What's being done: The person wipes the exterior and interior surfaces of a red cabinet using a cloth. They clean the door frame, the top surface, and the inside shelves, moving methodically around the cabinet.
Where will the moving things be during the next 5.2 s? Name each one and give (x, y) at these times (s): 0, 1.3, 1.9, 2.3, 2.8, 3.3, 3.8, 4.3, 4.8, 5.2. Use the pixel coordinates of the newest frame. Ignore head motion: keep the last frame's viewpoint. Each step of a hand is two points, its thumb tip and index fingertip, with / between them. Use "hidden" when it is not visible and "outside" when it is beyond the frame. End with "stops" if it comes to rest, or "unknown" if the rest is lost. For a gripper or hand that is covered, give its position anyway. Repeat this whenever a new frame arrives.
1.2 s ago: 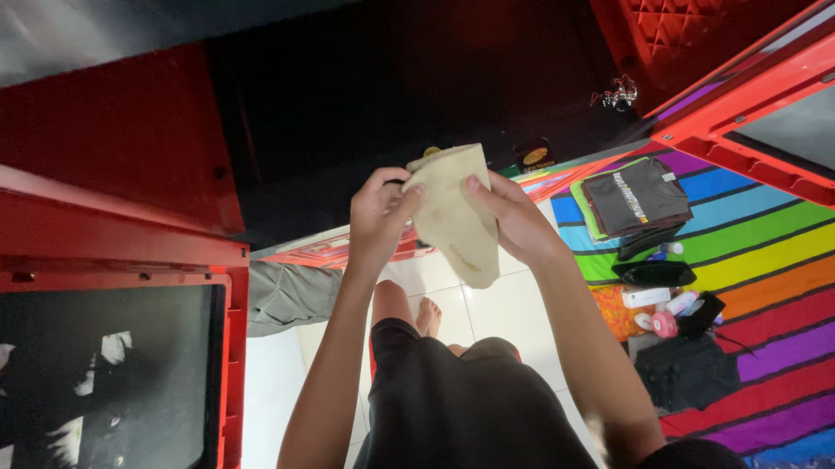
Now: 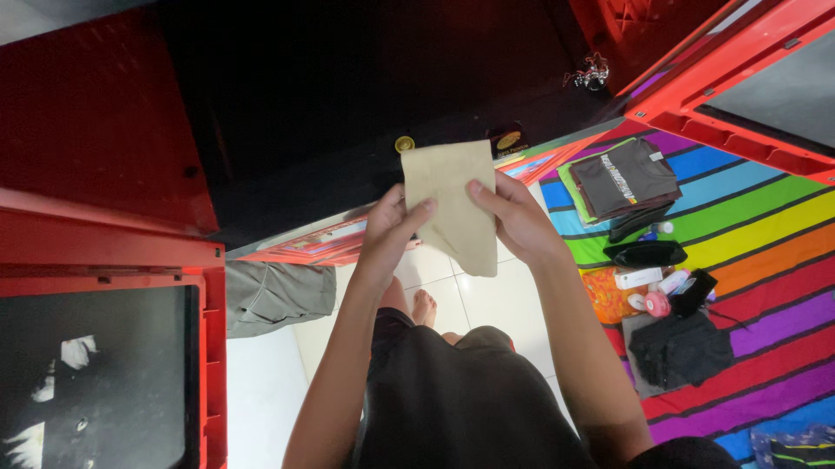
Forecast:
beige cleaning cloth: (453, 202) (472, 217) (483, 235) (478, 235) (491, 200) (506, 168) (509, 67) (362, 92) (510, 51) (382, 71)
left hand: (432, 201)/(433, 187) (453, 221)/(457, 204) (446, 224)/(463, 199) (460, 221)/(462, 195) (475, 207)/(466, 186) (453, 190)/(450, 172) (314, 141)/(297, 133) (307, 138)/(293, 118) (308, 139)/(296, 123) (294, 135)/(283, 120)
right hand: (476, 182)/(458, 174) (491, 192)/(473, 183) (511, 209)/(500, 203) (522, 206)/(517, 167) (530, 206)/(492, 171) (515, 170)/(512, 145) (506, 54)/(505, 58) (383, 93)/(347, 78) (504, 53)/(501, 33) (391, 84)/(369, 79)

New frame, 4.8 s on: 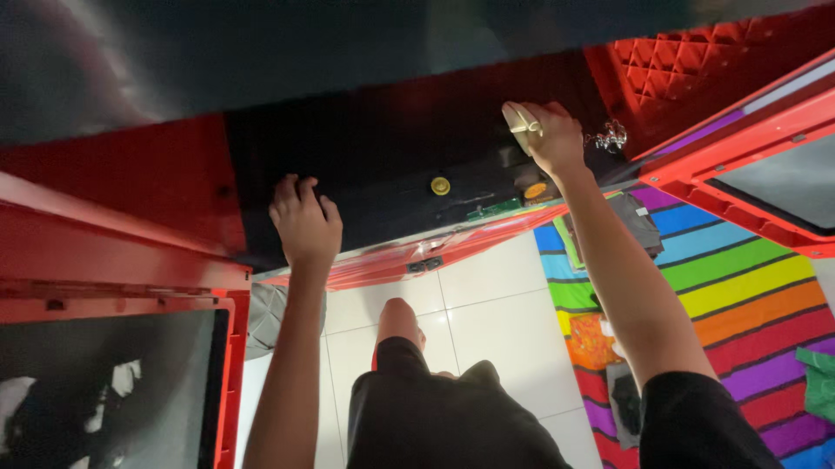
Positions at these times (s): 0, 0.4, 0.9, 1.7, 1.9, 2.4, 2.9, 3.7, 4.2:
beige cleaning cloth: (523, 125) (400, 137) (466, 142) (354, 158) (395, 142) (363, 155) (329, 168) (378, 141) (362, 127)
left hand: (322, 199)/(310, 183) (309, 198)/(299, 182) (303, 216)/(289, 187) (306, 213)/(296, 181) (302, 213)/(297, 184) (303, 218)/(299, 191) (301, 223)/(280, 187) (297, 203)/(276, 191) (300, 209)/(290, 190)
right hand: (517, 126)/(515, 108) (407, 148)/(387, 144) (457, 149)/(457, 142) (373, 162)/(339, 158) (420, 150)/(378, 136) (497, 108)/(501, 85) (349, 177)/(313, 168) (381, 138)/(383, 128) (343, 69)/(333, 61)

